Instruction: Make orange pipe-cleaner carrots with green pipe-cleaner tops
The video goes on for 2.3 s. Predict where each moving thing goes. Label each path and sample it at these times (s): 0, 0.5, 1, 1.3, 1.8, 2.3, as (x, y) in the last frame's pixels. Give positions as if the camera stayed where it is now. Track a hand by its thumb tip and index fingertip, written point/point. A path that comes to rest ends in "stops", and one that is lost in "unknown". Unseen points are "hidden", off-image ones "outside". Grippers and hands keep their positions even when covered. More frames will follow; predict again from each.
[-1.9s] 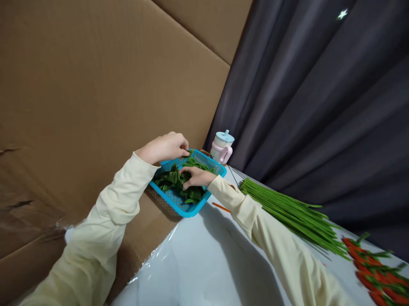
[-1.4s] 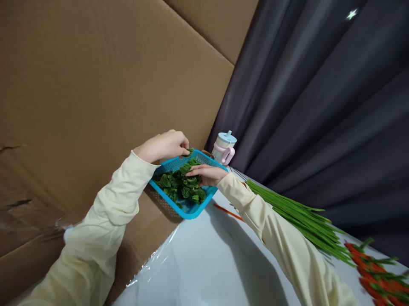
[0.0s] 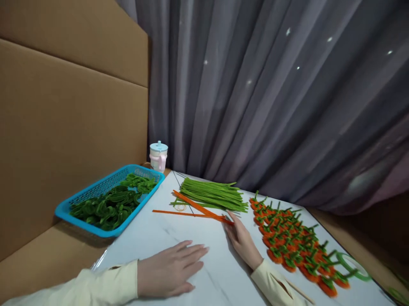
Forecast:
orange pipe cleaner: (199, 208) (197, 217) (204, 226) (201, 233) (203, 238) (215, 241)
orange pipe cleaner: (202, 210) (200, 218) (208, 228) (205, 241) (207, 243) (217, 245)
orange pipe cleaner: (197, 206) (199, 213) (211, 228) (230, 253) outside outside
left hand: (193, 292)/(207, 270) (189, 260)/(201, 247) (199, 262)/(205, 245) (226, 249)/(227, 251) (237, 285)/(235, 268) (234, 276)/(225, 271)
right hand: (229, 226)/(226, 213) (231, 230)/(225, 228) (248, 250)/(236, 245) (249, 293)/(232, 281) (240, 297)/(236, 295) (232, 295)/(233, 295)

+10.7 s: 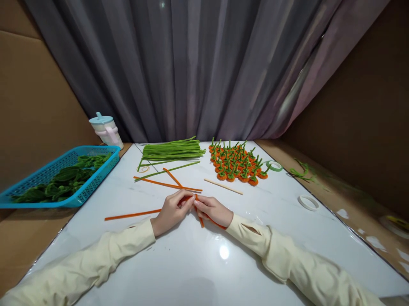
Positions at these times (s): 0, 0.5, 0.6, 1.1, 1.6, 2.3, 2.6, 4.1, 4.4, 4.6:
orange pipe cleaner: (219, 225) (219, 226) (219, 226) (218, 226) (217, 224) (216, 222) (216, 221) (200, 200) stops
left hand: (192, 198)/(194, 199) (192, 198)/(194, 200) (192, 197)/(194, 200) (192, 197)/(194, 201) (191, 197)/(192, 200) (193, 197)/(196, 199) (194, 197)/(196, 199) (195, 197)/(190, 209) stops
right hand: (193, 201)/(194, 208) (193, 201)/(194, 209) (193, 200)/(195, 208) (195, 198)/(193, 207) (194, 199)/(197, 207) (194, 200)/(185, 194) (194, 200)/(187, 189) (201, 204)/(193, 189) stops

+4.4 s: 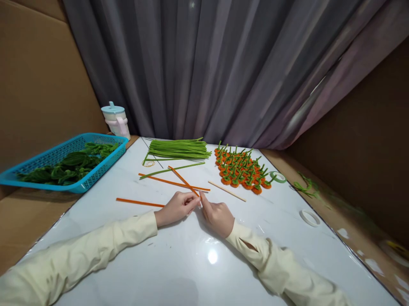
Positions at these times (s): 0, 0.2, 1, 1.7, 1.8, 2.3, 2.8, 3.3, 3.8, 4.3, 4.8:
orange pipe cleaner: (153, 205) (155, 204) (158, 203) (157, 203) (157, 203) (159, 203) (159, 203) (156, 206) (158, 202) (155, 197) (155, 188)
orange pipe cleaner: (201, 202) (201, 202) (201, 203) (206, 208) (207, 211) (205, 206) (204, 206) (203, 201) (203, 203) (204, 208) (203, 208)
left hand: (201, 199)/(192, 211) (200, 199)/(193, 210) (201, 198)/(197, 208) (201, 197)/(195, 207) (201, 198)/(195, 207) (202, 200)/(195, 206) (202, 200)/(195, 207) (200, 199)/(200, 198) (197, 204)/(203, 200) (192, 206)/(195, 205) (185, 206)/(190, 209)
right hand: (206, 206)/(199, 189) (206, 205)/(199, 187) (205, 204)/(197, 190) (204, 203)/(203, 207) (204, 204)/(203, 207) (204, 204)/(203, 208) (204, 204)/(203, 208) (203, 202)/(204, 206) (202, 204)/(203, 207) (201, 204)/(201, 205) (199, 205)/(200, 204)

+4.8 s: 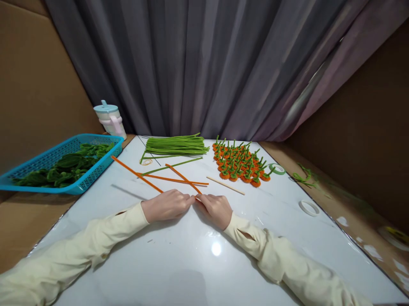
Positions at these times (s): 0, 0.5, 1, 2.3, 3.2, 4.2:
left hand: (183, 202)/(188, 205) (191, 199)/(190, 206) (192, 198)/(189, 206) (192, 198)/(187, 206) (194, 203)/(188, 210) (193, 205)/(189, 213)
right hand: (197, 200)/(198, 200) (198, 202)/(194, 198) (199, 201)/(196, 197) (198, 200)/(196, 197) (197, 203)/(198, 203) (198, 207)/(202, 212)

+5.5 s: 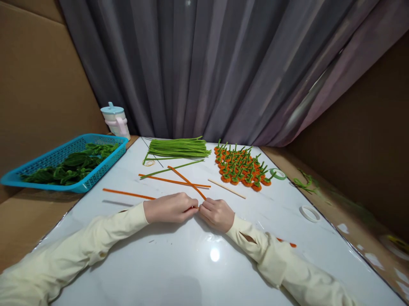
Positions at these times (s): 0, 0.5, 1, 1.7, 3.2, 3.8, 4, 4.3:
orange pipe cleaner: (148, 198) (139, 199) (144, 199) (156, 194) (135, 188) (177, 201) (183, 204) (195, 208)
orange pipe cleaner: (281, 241) (262, 230) (263, 231) (261, 229) (230, 181) (172, 141) (168, 154) (153, 160)
left hand: (197, 209)/(189, 216) (196, 213)/(189, 218) (195, 213)/(190, 219) (196, 209)/(192, 209) (192, 198)/(181, 195) (187, 192)/(177, 201) (189, 194)/(185, 201) (198, 203)/(191, 200)
right hand: (199, 210)/(204, 215) (198, 212)/(203, 217) (198, 211)/(204, 215) (200, 210)/(202, 211) (248, 185)/(234, 179) (189, 120)/(176, 99) (210, 162)/(209, 159) (221, 187)/(214, 184)

